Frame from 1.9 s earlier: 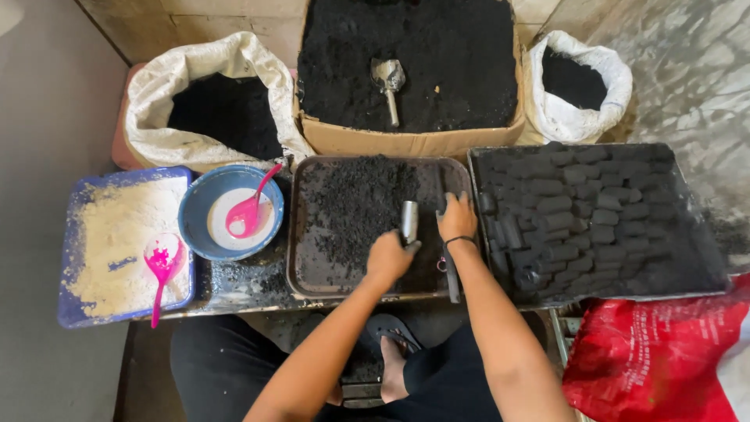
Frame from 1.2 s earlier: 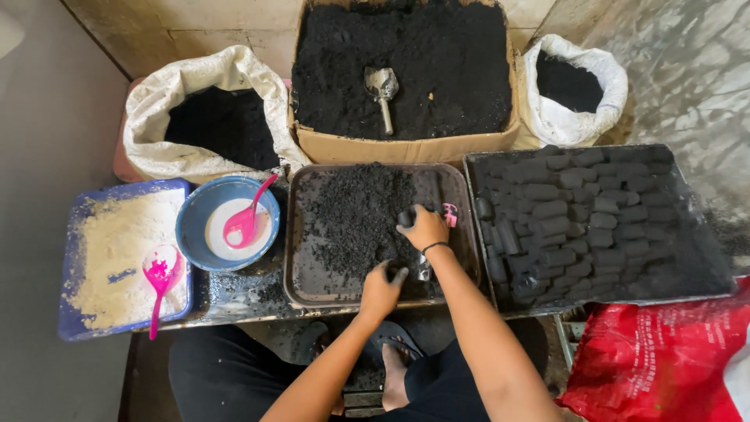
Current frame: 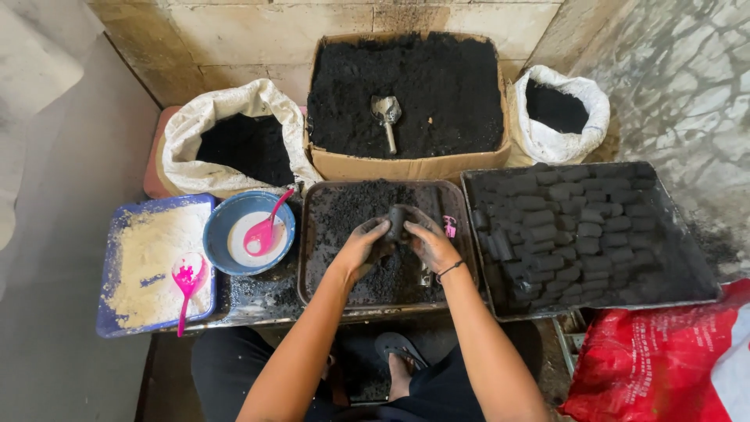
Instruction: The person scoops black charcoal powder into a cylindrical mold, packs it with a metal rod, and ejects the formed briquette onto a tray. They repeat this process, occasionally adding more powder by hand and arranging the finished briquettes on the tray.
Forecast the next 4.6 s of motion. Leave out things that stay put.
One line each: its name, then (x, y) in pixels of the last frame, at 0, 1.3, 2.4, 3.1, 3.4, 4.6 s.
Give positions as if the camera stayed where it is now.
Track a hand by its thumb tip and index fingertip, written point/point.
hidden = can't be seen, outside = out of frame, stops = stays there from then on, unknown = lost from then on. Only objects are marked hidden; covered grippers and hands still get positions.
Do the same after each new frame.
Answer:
metal cylindrical mold: (425, 275) (425, 275) (425, 275) (425, 275) (425, 275) (420, 250)
cylindrical charcoal briquette: (396, 223) (399, 228) (414, 236) (494, 239) (501, 243) (514, 242)
left hand: (391, 222)/(393, 221) (398, 215)/(395, 219) (417, 224)/(404, 227) (436, 235)/(428, 236) (394, 230)/(391, 230) (376, 264)/(365, 253)
right hand: (399, 223)/(399, 204) (389, 247)/(407, 202) (405, 247)/(417, 205) (498, 253)/(491, 210) (517, 251)/(499, 218) (411, 248)/(429, 246)

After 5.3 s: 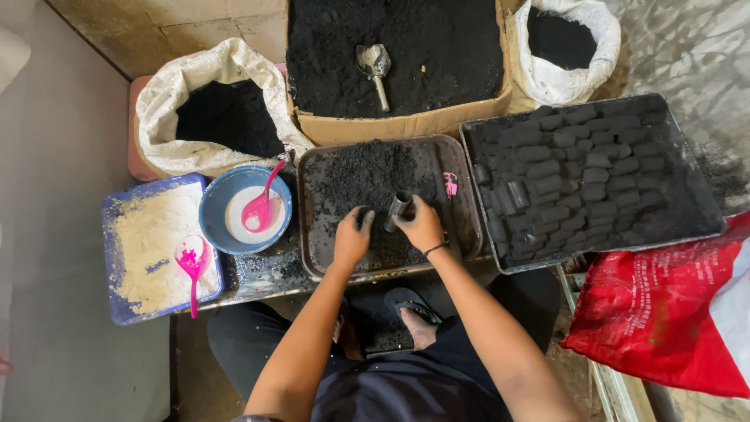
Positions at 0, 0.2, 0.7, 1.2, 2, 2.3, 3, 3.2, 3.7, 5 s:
metal cylindrical mold: (397, 211) (396, 217) (388, 220) (390, 223) (393, 223) (397, 228) stops
pile of damp charcoal mixture: (361, 185) (361, 185) (361, 185) (352, 163) (351, 172) (352, 154) (359, 153) (358, 149) (357, 143) (366, 175)
left hand: (372, 212)/(370, 210) (385, 216)/(377, 209) (395, 229)/(389, 209) (394, 229)/(386, 210) (396, 226)/(386, 206) (368, 189)/(354, 179) (365, 154)/(358, 143) (361, 153)/(351, 144) (378, 168)/(358, 150) (374, 217)/(352, 173)
right hand: (394, 216)/(402, 207) (392, 228)/(398, 210) (409, 207)/(413, 192) (368, 181)/(385, 143) (384, 185)/(388, 172) (394, 167)/(399, 166) (375, 152)/(371, 142) (378, 149)/(377, 145) (362, 189)/(373, 146) (392, 196)/(398, 162)

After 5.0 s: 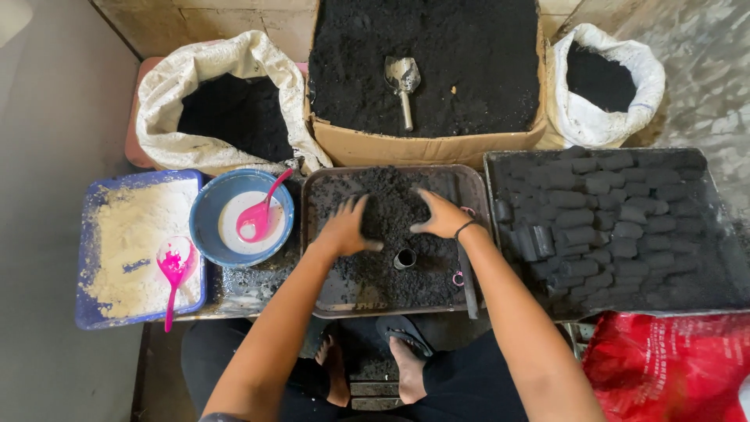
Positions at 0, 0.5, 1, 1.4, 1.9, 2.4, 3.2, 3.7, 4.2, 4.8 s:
left hand: (384, 250)/(365, 197) (376, 261)/(364, 205) (374, 258)/(367, 211) (359, 248)/(368, 217) (367, 232)/(367, 213) (380, 227)/(378, 209) (380, 241)/(369, 220) (386, 249)/(378, 213) (365, 229)/(372, 215) (383, 244)/(376, 217)
right hand: (407, 229)/(418, 192) (384, 243)/(400, 194) (381, 236)/(399, 196) (402, 221)/(401, 200) (401, 210)/(402, 198) (397, 217)/(397, 200) (412, 223)/(413, 209) (398, 241)/(404, 214) (411, 225)/(414, 213) (405, 233)/(418, 210)

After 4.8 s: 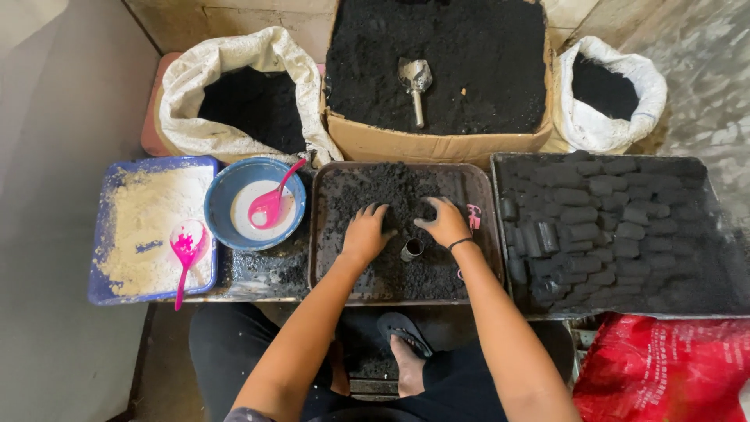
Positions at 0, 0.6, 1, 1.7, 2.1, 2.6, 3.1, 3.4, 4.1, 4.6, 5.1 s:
pile of damp charcoal mixture: (390, 206) (385, 209) (374, 210) stops
left hand: (392, 233)/(385, 206) (408, 275)/(395, 222) (415, 262)/(413, 237) (415, 261)/(414, 238) (416, 264)/(413, 240) (413, 264)/(411, 239) (413, 261)/(411, 237) (414, 261)/(412, 236) (414, 264)/(410, 245) (414, 261)/(411, 239) (412, 259)/(412, 237)
right hand: (414, 222)/(427, 202) (429, 254)/(415, 213) (430, 241)/(420, 216) (435, 227)/(434, 216) (417, 248)/(413, 229) (424, 240)/(425, 216) (427, 266)/(421, 230) (430, 257)/(426, 241) (420, 244)/(410, 228) (432, 227)/(426, 203) (425, 267)/(423, 237)

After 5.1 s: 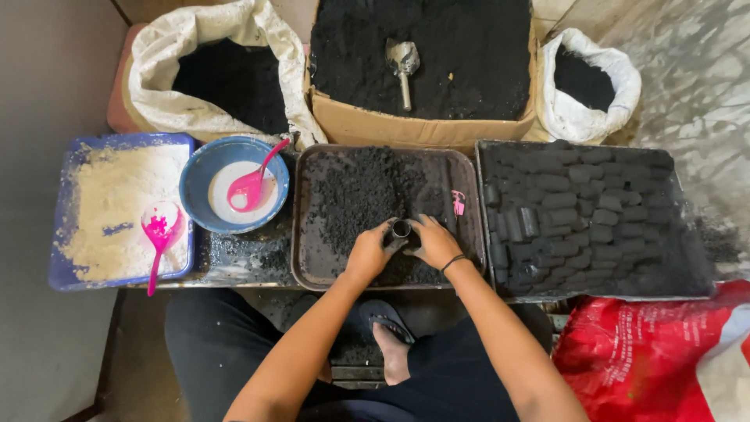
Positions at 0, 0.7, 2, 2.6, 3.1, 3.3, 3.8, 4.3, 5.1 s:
right hand: (410, 252)/(408, 222) (409, 236)/(401, 214) (419, 223)/(418, 210) (398, 226)/(401, 216) (389, 215)/(396, 192) (404, 216)/(403, 203) (412, 227)/(400, 213) (398, 231)/(398, 213) (420, 232)/(416, 222)

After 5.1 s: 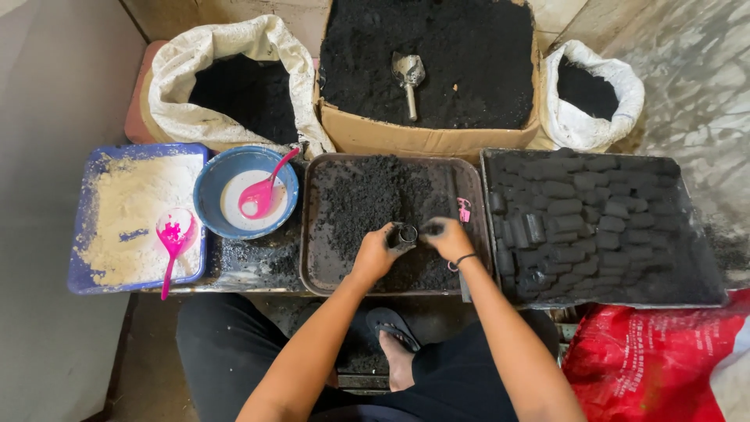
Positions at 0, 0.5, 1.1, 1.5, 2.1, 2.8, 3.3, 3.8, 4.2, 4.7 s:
right hand: (426, 238)/(422, 228) (422, 225)/(414, 209) (406, 234)/(406, 225) (417, 221)/(426, 202) (421, 251)/(418, 237) (424, 230)/(412, 216) (403, 237)/(410, 227) (428, 262)/(424, 250) (421, 234)/(421, 221) (408, 233)/(407, 221)

